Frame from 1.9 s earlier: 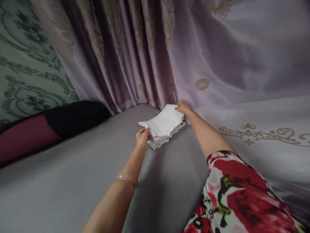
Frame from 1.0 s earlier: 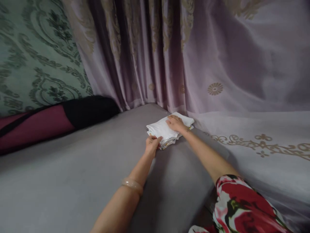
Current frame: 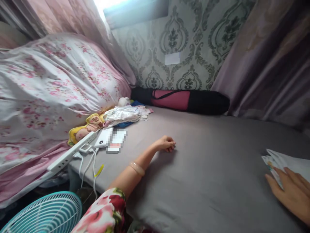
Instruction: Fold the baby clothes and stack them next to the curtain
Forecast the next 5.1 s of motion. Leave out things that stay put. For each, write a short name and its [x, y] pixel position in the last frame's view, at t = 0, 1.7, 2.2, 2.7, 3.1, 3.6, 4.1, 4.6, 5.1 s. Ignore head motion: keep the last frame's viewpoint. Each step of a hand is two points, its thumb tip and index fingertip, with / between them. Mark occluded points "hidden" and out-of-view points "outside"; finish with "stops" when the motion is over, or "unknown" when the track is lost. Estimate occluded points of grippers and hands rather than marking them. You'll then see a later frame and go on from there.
white baby shirt with blue trim: [122, 114] [122, 114] [129, 112] [137, 110] [144, 108] [181, 132] [190, 145] [190, 149] [188, 146]
right hand: [267, 179]/[276, 160] [180, 153]/[181, 146] [180, 153]/[181, 146] [180, 153]/[181, 146] [181, 154]/[181, 146] [194, 142]/[192, 138] [234, 147]/[230, 153] [198, 138]/[194, 137] [208, 137]/[206, 138]

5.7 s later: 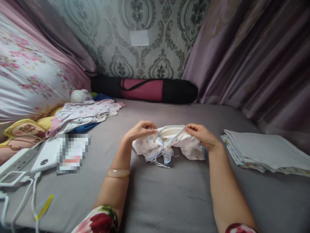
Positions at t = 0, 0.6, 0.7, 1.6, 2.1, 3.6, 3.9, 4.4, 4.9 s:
white baby shirt with blue trim: [167, 142] [167, 139] [167, 138] [160, 150] [161, 143] [168, 142] [169, 141] [164, 130] [168, 222]
left hand: [158, 132]/[157, 132] [154, 118]/[152, 120] [154, 117]/[152, 118] [139, 108]/[137, 109] [143, 108]/[140, 110] [144, 105]/[143, 105] [144, 102]/[144, 104] [139, 100]/[139, 100] [105, 141]/[108, 140]
right hand: [185, 129]/[184, 130] [185, 127]/[183, 128] [186, 125]/[184, 126] [198, 118]/[194, 115] [200, 121]/[197, 119] [214, 122]/[203, 119] [203, 112]/[197, 112] [195, 104]/[193, 106] [233, 155]/[217, 145]

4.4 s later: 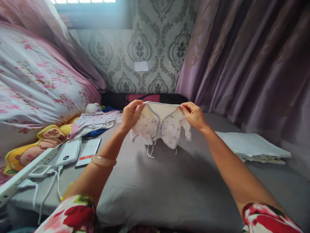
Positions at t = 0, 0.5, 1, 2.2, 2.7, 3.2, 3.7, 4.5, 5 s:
white baby shirt with blue trim: [161, 125] [163, 156] [162, 167] [159, 141] [158, 140] [158, 138] [157, 140] [157, 139] [162, 139]
left hand: [145, 105]/[144, 106] [133, 118]/[131, 121] [148, 136]/[145, 140] [151, 121]/[150, 124] [150, 122]/[149, 121] [170, 129]/[171, 127] [167, 132]/[170, 128] [163, 131]/[165, 128] [152, 124]/[153, 123]
right hand: [179, 106]/[179, 108] [191, 123]/[189, 125] [172, 138]/[174, 142] [166, 124]/[166, 124] [168, 121]/[168, 120] [184, 136]/[186, 134] [198, 132]/[192, 131] [196, 129]/[196, 127] [173, 130]/[174, 126]

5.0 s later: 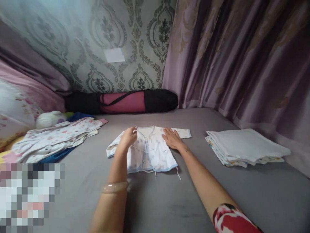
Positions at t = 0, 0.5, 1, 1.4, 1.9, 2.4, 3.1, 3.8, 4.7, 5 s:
white baby shirt with blue trim: [150, 149] [147, 149] [143, 150] [143, 150] [145, 151] [146, 149] [145, 148] [146, 147] [147, 147] [145, 150]
left hand: [136, 133]/[137, 131] [118, 143]/[114, 143] [117, 146]/[115, 147] [106, 140]/[109, 137] [98, 142]/[100, 140] [101, 143]/[100, 142] [97, 136]/[97, 137] [98, 143]/[100, 137] [118, 139]/[119, 135] [116, 146]/[119, 145]
right hand: [163, 136]/[164, 130] [153, 129]/[153, 131] [140, 134]/[142, 134] [145, 134]/[143, 130] [144, 131]/[143, 131] [132, 129]/[131, 130] [135, 128]/[133, 127] [121, 139]/[124, 131] [150, 143]/[150, 147] [153, 146]/[153, 149]

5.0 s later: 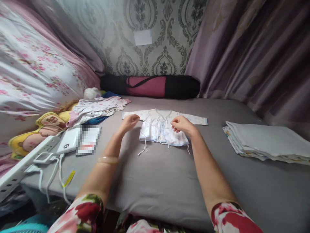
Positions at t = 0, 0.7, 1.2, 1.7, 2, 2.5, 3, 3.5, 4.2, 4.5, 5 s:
left hand: [139, 119]/[141, 119] [155, 136]/[156, 135] [152, 125]/[154, 123] [157, 128]/[156, 123] [161, 128]/[159, 133] [169, 149]/[164, 144] [142, 141]/[140, 135] [143, 137]/[143, 132] [140, 139]/[142, 138] [140, 140]/[142, 140] [156, 134]/[155, 127]
right hand: [169, 124]/[169, 127] [166, 138]/[165, 133] [165, 133]/[166, 131] [168, 129]/[169, 131] [167, 123]/[166, 122] [159, 125]/[158, 129] [183, 142]/[181, 134] [184, 140]/[183, 138] [187, 144]/[184, 143] [187, 143]/[186, 146] [172, 131]/[174, 123]

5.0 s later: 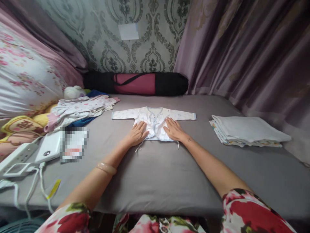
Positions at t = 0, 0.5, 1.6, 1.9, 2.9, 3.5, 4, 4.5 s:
left hand: [148, 132]/[147, 125] [139, 149]/[142, 140] [144, 124]/[146, 123] [148, 124]/[148, 119] [152, 129]/[149, 120] [151, 128]/[150, 121] [156, 125]/[154, 128] [153, 127]/[153, 124]
right hand: [164, 128]/[166, 120] [170, 154]/[167, 142] [155, 115]/[155, 115] [156, 117]/[155, 116] [157, 113]/[156, 114] [151, 111]/[148, 107] [159, 114]/[156, 114] [162, 116]/[159, 116]

